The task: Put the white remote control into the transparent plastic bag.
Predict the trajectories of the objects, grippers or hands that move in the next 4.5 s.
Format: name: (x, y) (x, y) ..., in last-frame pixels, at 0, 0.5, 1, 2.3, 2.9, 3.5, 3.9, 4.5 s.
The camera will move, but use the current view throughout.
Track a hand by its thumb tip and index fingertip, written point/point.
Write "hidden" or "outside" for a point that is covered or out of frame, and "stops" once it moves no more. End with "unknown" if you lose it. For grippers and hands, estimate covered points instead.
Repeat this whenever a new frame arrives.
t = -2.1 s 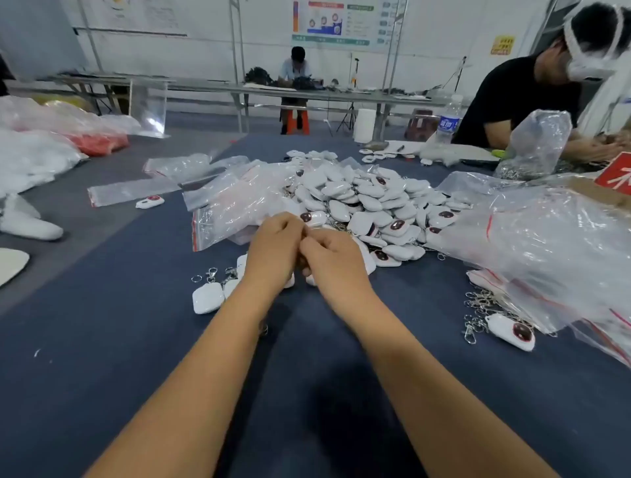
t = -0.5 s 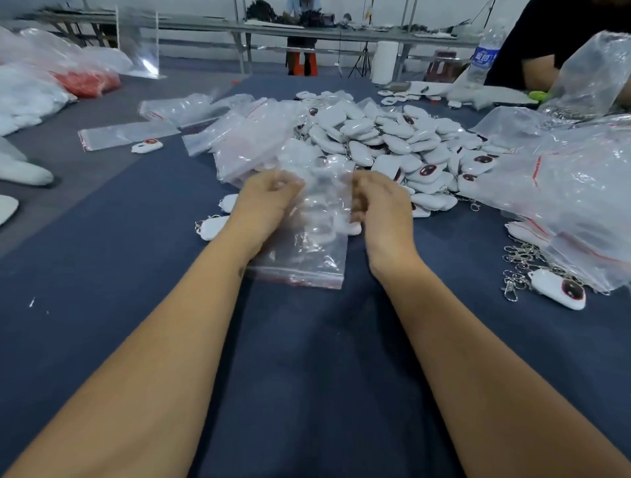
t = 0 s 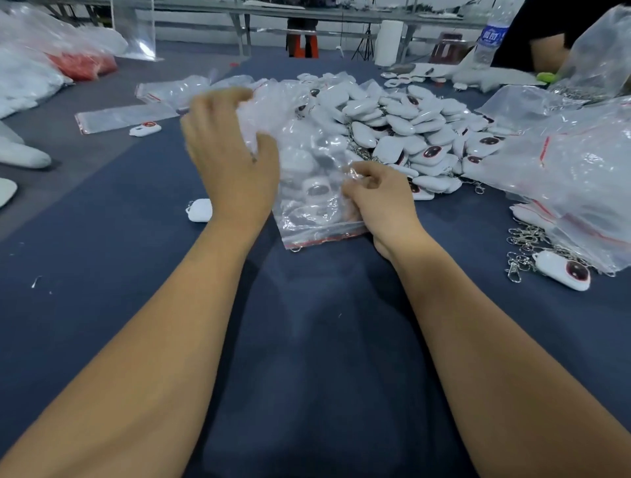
transparent zip bag with red strip: (314, 192) (305, 161) (292, 164) (253, 169) (254, 173) (256, 166) stops
white keychain remote: (317, 193) (317, 193) (317, 193) (319, 167) (328, 170) (318, 173) stops
left hand: (255, 137)/(252, 100) (328, 170)/(331, 175) (257, 154)/(273, 134) (303, 191)/(318, 195) (311, 165)/(319, 184) (315, 171)/(320, 183) (316, 170)/(325, 166) (316, 168)/(322, 171)
right hand: (345, 185)/(343, 170) (342, 173)/(351, 159) (336, 174)/(333, 178) (313, 179)/(317, 187) (317, 181)/(316, 175) (318, 185)/(311, 183) (326, 172)/(318, 171) (326, 171)/(319, 172)

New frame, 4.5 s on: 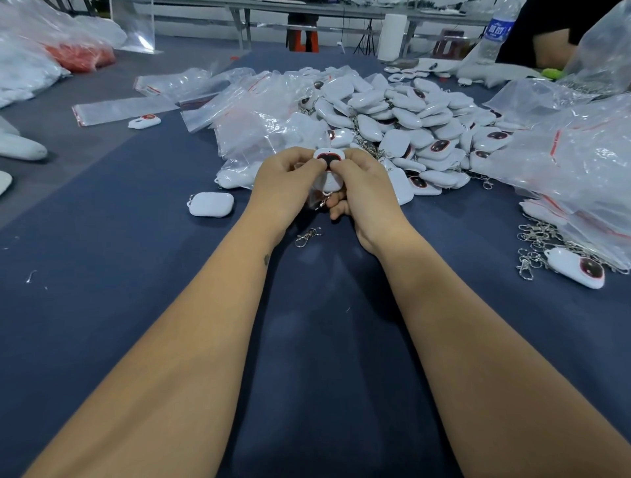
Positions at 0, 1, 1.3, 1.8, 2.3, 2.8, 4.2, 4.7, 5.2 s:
transparent zip bag with red strip: (259, 158) (259, 165) (266, 159) (270, 157) (239, 151) (245, 163) (250, 160) (248, 156) (252, 150)
white keychain remote: (329, 168) (344, 150) (324, 155) (306, 176) (229, 180) (229, 181) (235, 179) stops
white keychain remote: (326, 195) (326, 195) (326, 195) (326, 195) (323, 198) (327, 199) (335, 161) (330, 173) (333, 178)
left hand: (322, 160)/(328, 164) (306, 159)/(316, 160) (297, 143)/(308, 147) (289, 134)/(300, 144) (292, 160)/(294, 143) (285, 168)/(288, 150) (308, 166)/(320, 170) (308, 169)/(329, 166) (316, 170)/(316, 187)
right hand: (331, 163)/(324, 164) (340, 155)/(344, 151) (319, 153)/(322, 162) (331, 169)/(335, 147) (312, 203)/(323, 187) (319, 205)/(327, 188) (331, 174)/(336, 151) (332, 187)/(327, 164) (331, 170)/(332, 167)

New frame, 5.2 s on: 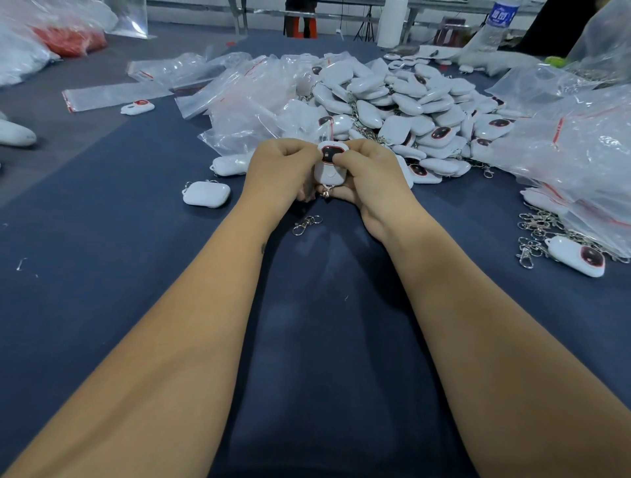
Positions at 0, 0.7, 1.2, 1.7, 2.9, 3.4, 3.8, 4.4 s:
transparent zip bag with red strip: (248, 136) (250, 135) (252, 135) (251, 154) (230, 154) (235, 164) stops
white keychain remote: (231, 165) (231, 165) (229, 165) (222, 167) (206, 167) stops
white keychain remote: (331, 163) (328, 167) (329, 160) (341, 133) hidden hidden hidden hidden
white keychain remote: hidden hidden hidden (332, 175) (313, 164) (334, 149) (330, 153) (323, 162)
left hand: (314, 157)/(314, 174) (319, 157)/(323, 169) (317, 144)/(325, 157) (291, 150)/(301, 139) (272, 141)/(275, 118) (298, 156)/(317, 155) (287, 154)/(312, 142) (313, 151)/(299, 164)
right hand: (329, 157)/(330, 154) (329, 161)/(325, 157) (328, 158)/(327, 149) (345, 139)/(355, 136) (321, 188)/(312, 147) (339, 140)/(333, 158) (326, 164)/(329, 145) (319, 175)/(309, 163)

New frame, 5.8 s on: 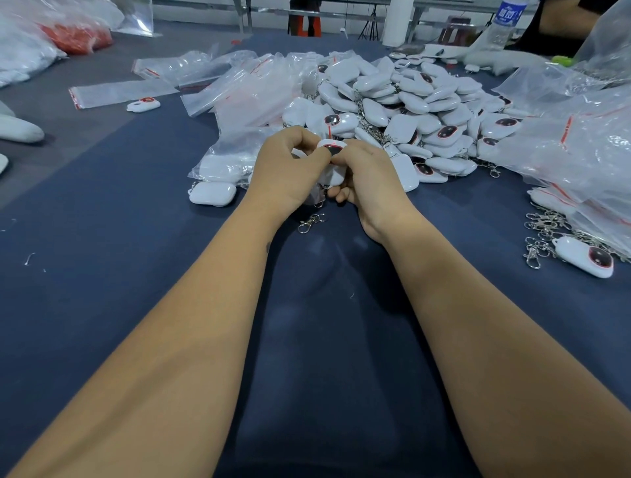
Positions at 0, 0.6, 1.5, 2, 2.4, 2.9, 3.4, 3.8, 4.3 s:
transparent zip bag with red strip: (246, 160) (247, 161) (260, 146) (248, 159) (250, 160) (245, 161) stops
white keychain remote: (331, 161) (352, 135) (294, 144) hidden hidden hidden hidden hidden hidden
white keychain remote: hidden hidden (335, 167) (336, 171) (337, 174) (354, 154) (339, 145) (333, 140) (329, 144)
left hand: (327, 145)/(327, 152) (313, 153)/(318, 145) (264, 111)/(274, 106) (328, 161)/(326, 151) (301, 148)/(306, 140) (293, 147)/(298, 144) (305, 155)/(322, 160) (321, 155)/(319, 168) (303, 155)/(319, 164)
right hand: (330, 157)/(323, 156) (352, 146)/(350, 137) (350, 155)/(344, 130) (332, 182)/(334, 165) (332, 181)/(342, 162) (355, 170)/(358, 121) (335, 161)/(336, 127) (338, 155)/(336, 135) (326, 166)/(329, 133)

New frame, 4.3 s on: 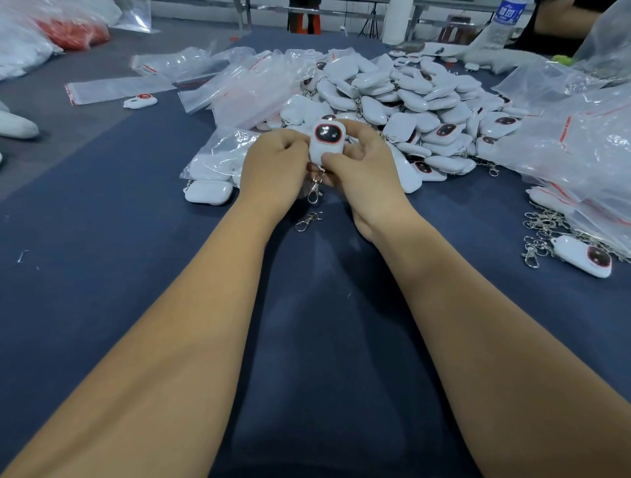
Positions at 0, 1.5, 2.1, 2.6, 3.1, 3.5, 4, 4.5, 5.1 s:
transparent zip bag with red strip: (240, 158) (242, 161) (241, 162) (241, 161) (243, 162) (245, 155) (240, 130) (244, 153) (240, 157)
white keychain remote: (208, 167) (209, 167) (210, 167) (211, 167) (209, 168) (209, 167) (190, 167) (200, 166) (200, 166)
white keychain remote: (327, 142) (327, 157) (325, 158) (320, 158) (333, 122) hidden hidden hidden hidden
white keychain remote: hidden hidden hidden hidden hidden hidden (344, 158) (347, 158) (326, 155)
left hand: (301, 153)/(317, 161) (318, 145)/(317, 170) (314, 150)/(317, 172) (312, 148)/(313, 164) (299, 149)/(311, 153) (293, 124)/(303, 124) (233, 93)/(239, 90) (297, 151)/(297, 130) (316, 149)/(318, 166)
right hand: (324, 164)/(327, 130) (327, 153)/(317, 150) (327, 153)/(320, 155) (320, 154)/(314, 153) (335, 137)/(340, 129) (314, 150)/(314, 153) (361, 167)/(349, 147) (361, 176)/(353, 144) (331, 156)/(332, 134)

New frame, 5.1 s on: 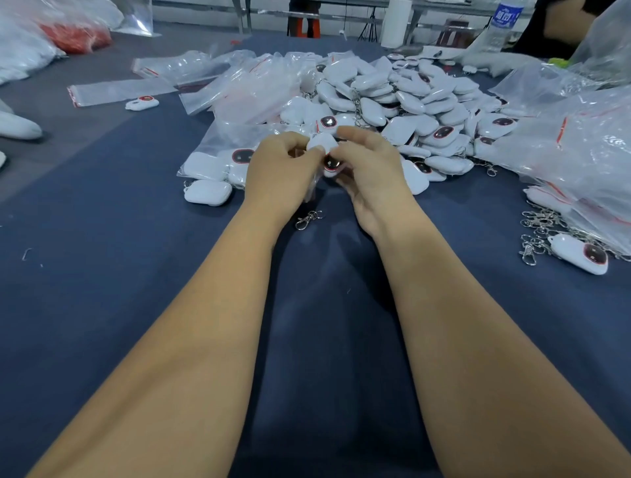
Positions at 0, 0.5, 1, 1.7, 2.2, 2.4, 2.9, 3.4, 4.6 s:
white keychain remote: hidden (244, 168) (238, 167) (238, 167) (238, 167) (238, 167) (238, 167) (231, 167) (221, 168)
white keychain remote: (326, 155) (340, 161) (356, 131) (346, 131) (329, 151) (325, 154) (330, 152) (344, 141) hidden
left hand: (316, 149)/(318, 165) (314, 169)/(311, 172) (358, 168)/(363, 171) (310, 159)/(319, 151) (325, 135)/(338, 125) (317, 151)/(333, 126) (330, 150)/(340, 126) (301, 164)/(286, 140) (286, 106)/(307, 118)
right hand: (331, 156)/(331, 135) (343, 161)/(344, 143) (357, 147)/(360, 125) (346, 147)/(353, 135) (327, 156)/(320, 142) (332, 157)/(320, 141) (333, 154)/(326, 135) (351, 150)/(357, 139) (286, 171)/(281, 184)

